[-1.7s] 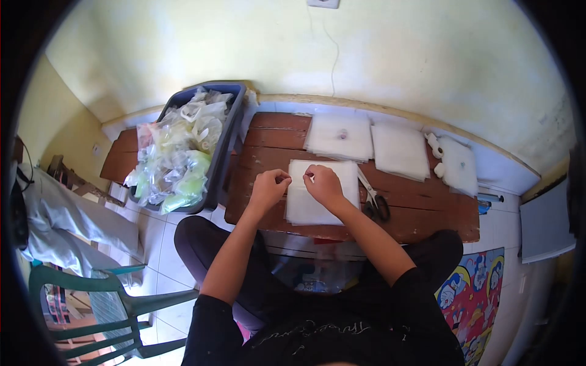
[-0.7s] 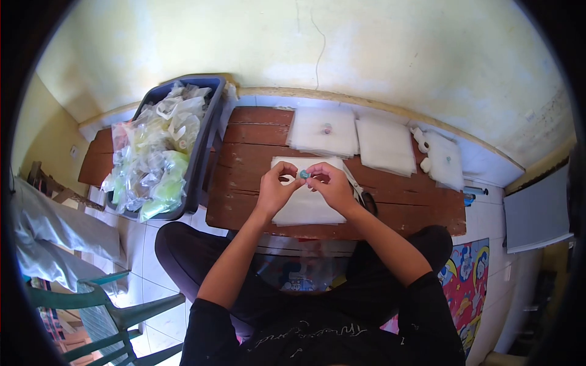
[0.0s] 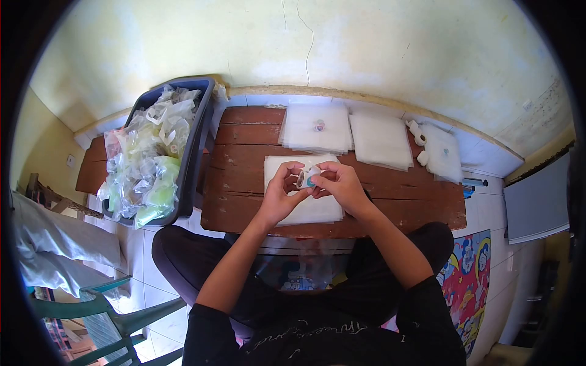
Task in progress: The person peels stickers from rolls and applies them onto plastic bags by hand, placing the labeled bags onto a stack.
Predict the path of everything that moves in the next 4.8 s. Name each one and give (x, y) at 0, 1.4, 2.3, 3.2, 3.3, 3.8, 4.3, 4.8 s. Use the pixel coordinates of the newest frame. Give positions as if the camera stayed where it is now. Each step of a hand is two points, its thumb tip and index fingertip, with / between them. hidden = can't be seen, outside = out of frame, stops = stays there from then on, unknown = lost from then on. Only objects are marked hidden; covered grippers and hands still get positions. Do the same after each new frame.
white sticker roll: (309, 177) (306, 189) (305, 188) (302, 187) (300, 186) stops
left hand: (312, 189)/(303, 169) (304, 187)/(306, 188) (302, 184)/(303, 186) (307, 191)/(306, 190) (306, 191)/(305, 190) (303, 193)/(304, 196) stops
right hand: (313, 178)/(311, 168) (310, 189)/(310, 180) (308, 190)/(308, 180) (311, 188)/(311, 183) (310, 188)/(310, 183) (307, 198)/(308, 190) (308, 193)/(311, 188) (309, 198)/(309, 192)

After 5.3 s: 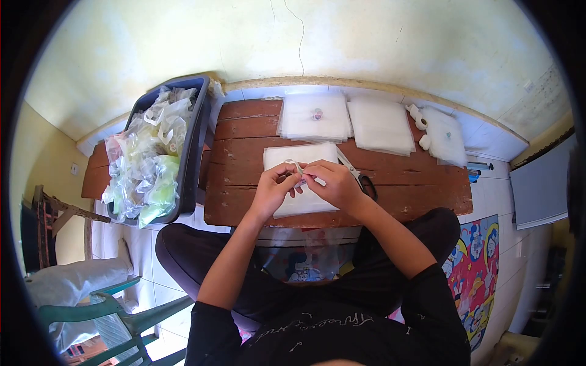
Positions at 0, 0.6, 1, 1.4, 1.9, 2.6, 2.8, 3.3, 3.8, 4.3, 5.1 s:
white sticker roll: (297, 174) (259, 163) (252, 167) (246, 170) (246, 170) (246, 170) (246, 170) (252, 162) (256, 171) stops
round green sticker: (303, 171) (311, 172) (308, 175) (305, 178) (301, 181) hidden hidden hidden (301, 181) (311, 178) (325, 129)
clear plastic bag: (301, 180) (301, 180) (301, 180) (301, 180) (301, 180) (301, 180) (301, 180) (301, 180) (301, 180) (307, 178) (324, 124)
left hand: (300, 175)/(303, 177) (261, 163)/(262, 159) (263, 169)/(256, 154) (291, 193)/(293, 180) (292, 193)/(293, 179) (285, 183)/(286, 172) (255, 170)/(247, 159) (263, 167)/(253, 159) (269, 179)/(251, 154) (284, 180)/(266, 157) (300, 138)/(295, 123)
right hand: (307, 179)/(309, 176) (317, 175)/(321, 175) (312, 179)/(316, 181) (305, 183)/(307, 183) (306, 190)/(306, 188) (300, 186)/(297, 181) (281, 174)/(279, 168) (268, 175)/(259, 163) (330, 175)/(340, 160) (337, 168)/(340, 161) (355, 113)/(353, 120)

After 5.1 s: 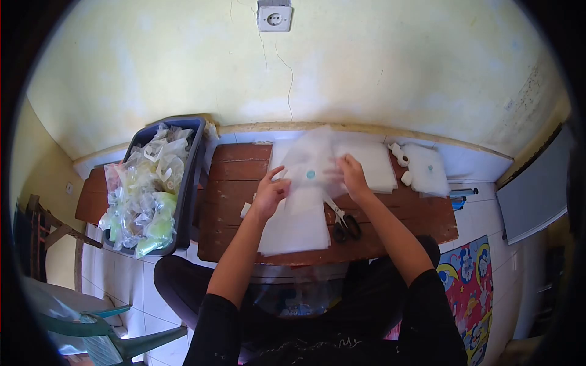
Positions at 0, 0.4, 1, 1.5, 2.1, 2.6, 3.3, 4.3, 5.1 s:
white sticker roll: (246, 210) (246, 210) (246, 210) (246, 210) (249, 211) (270, 203) (303, 198) (303, 195) (306, 199)
round green sticker: (310, 174) (310, 160) (299, 163) stops
clear plastic bag: (309, 169) (308, 158) (302, 159) stops
left hand: (288, 182)/(284, 168) (285, 150)/(282, 139) (280, 160)/(275, 145) (270, 192)/(268, 188) (252, 217)/(247, 203) (277, 208)/(269, 189) (300, 209)/(295, 197) (301, 208)/(296, 193) (307, 213)/(304, 203)
right hand: (338, 158)/(336, 165) (333, 152)/(333, 155) (329, 161)/(334, 156) (298, 186)/(300, 184) (255, 221)/(251, 211) (275, 212)/(273, 201) (306, 207)/(307, 196) (305, 202)/(304, 195) (309, 197)/(309, 197)

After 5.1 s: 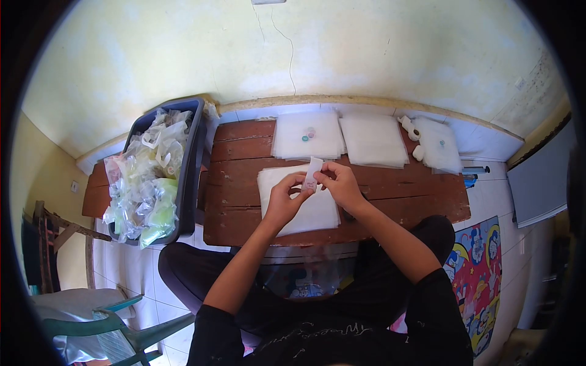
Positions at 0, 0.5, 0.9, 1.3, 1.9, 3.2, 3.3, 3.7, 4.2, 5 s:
white sticker roll: (311, 177) (314, 181) (306, 181) (306, 187) (307, 191) (262, 171) (250, 175) (246, 186) (247, 191) (247, 191)
round pink sticker: (310, 183) (313, 181) (308, 179) (305, 181) (307, 183) (313, 175) (312, 176) (308, 186) (296, 194) (304, 192)
left hand: (314, 191)/(311, 180) (312, 189)/(312, 186) (303, 183)/(304, 181) (304, 184)/(306, 184) (305, 185)/(306, 183) (266, 176)/(261, 167) (253, 179)/(249, 171) (240, 177)/(230, 169) (293, 190)/(291, 179) (289, 197)/(291, 185)
right hand: (315, 174)/(315, 174) (318, 171)/(319, 167) (311, 186)/(311, 174) (311, 186)/(310, 178) (315, 185)/(314, 182) (319, 175)/(317, 174) (317, 177)/(315, 176) (310, 186)/(309, 184) (302, 199)/(301, 192) (307, 193)/(309, 195)

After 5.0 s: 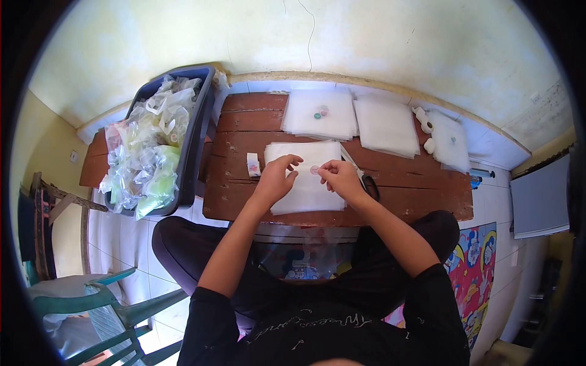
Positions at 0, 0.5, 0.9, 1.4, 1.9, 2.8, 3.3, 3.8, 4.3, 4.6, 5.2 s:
round pink sticker: (314, 170) (307, 179) (304, 177) (304, 177) (303, 176) (302, 174) (309, 173) (332, 160) (331, 122) (330, 101) (322, 112)
clear plastic bag: (305, 178) (305, 178) (305, 178) (305, 178) (305, 178) (305, 178) (309, 175) (327, 160) (346, 132) (329, 103) (323, 110)
left hand: (297, 173)/(301, 161) (291, 188)/(298, 174) (291, 188)/(299, 174) (291, 189)/(300, 176) (290, 189)/(302, 177) (295, 191)/(300, 169) (301, 184)/(299, 163) (298, 175)/(295, 164) (306, 130)/(325, 141) (304, 114)/(295, 102) (294, 106)/(292, 99)
right hand: (317, 171)/(319, 174) (312, 177)/(311, 181) (305, 178)/(307, 183) (306, 177)/(308, 182) (305, 177)/(307, 181) (324, 175)/(333, 155) (335, 166)/(339, 155) (350, 145)/(351, 149) (369, 110)/(365, 112) (365, 94)/(360, 95) (349, 114)/(352, 115)

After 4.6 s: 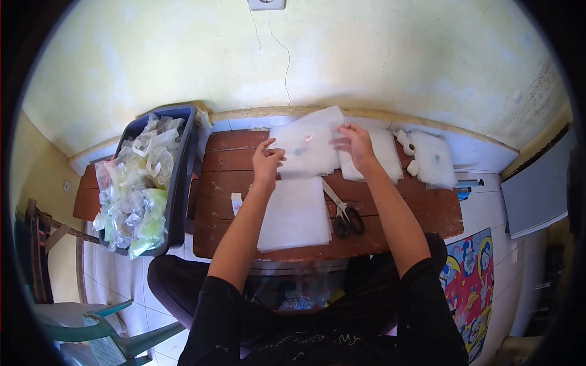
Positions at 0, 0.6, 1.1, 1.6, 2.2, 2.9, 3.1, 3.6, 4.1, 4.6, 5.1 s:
white sticker roll: (237, 203) (237, 203) (237, 203) (237, 204) (287, 205) (301, 208) (301, 206) (293, 206) (288, 209) stops
clear plastic bag: (307, 140) (302, 145) (299, 151) stops
round pink and blue sticker: hidden hidden hidden (237, 209) (287, 207) (301, 209) (301, 207) (298, 208) (293, 211) (293, 214) (299, 213)
left hand: (283, 152)/(274, 140) (275, 144)/(272, 136) (273, 183)/(270, 180) (237, 207)/(227, 202) (284, 206)/(280, 199) (300, 217)/(298, 208) (299, 217)/(298, 210) (297, 215)/(297, 213) (293, 216)/(293, 216) (292, 218)/(293, 219) (287, 213)/(284, 212)
right hand: (341, 128)/(337, 129) (329, 146)/(332, 147) (303, 183)/(305, 182) (245, 216)/(243, 204) (293, 211)/(293, 198) (304, 206)/(305, 205) (305, 204)/(307, 203) (302, 212)/(303, 206) (298, 218)/(297, 212) (301, 223)/(298, 217) (302, 216)/(303, 213)

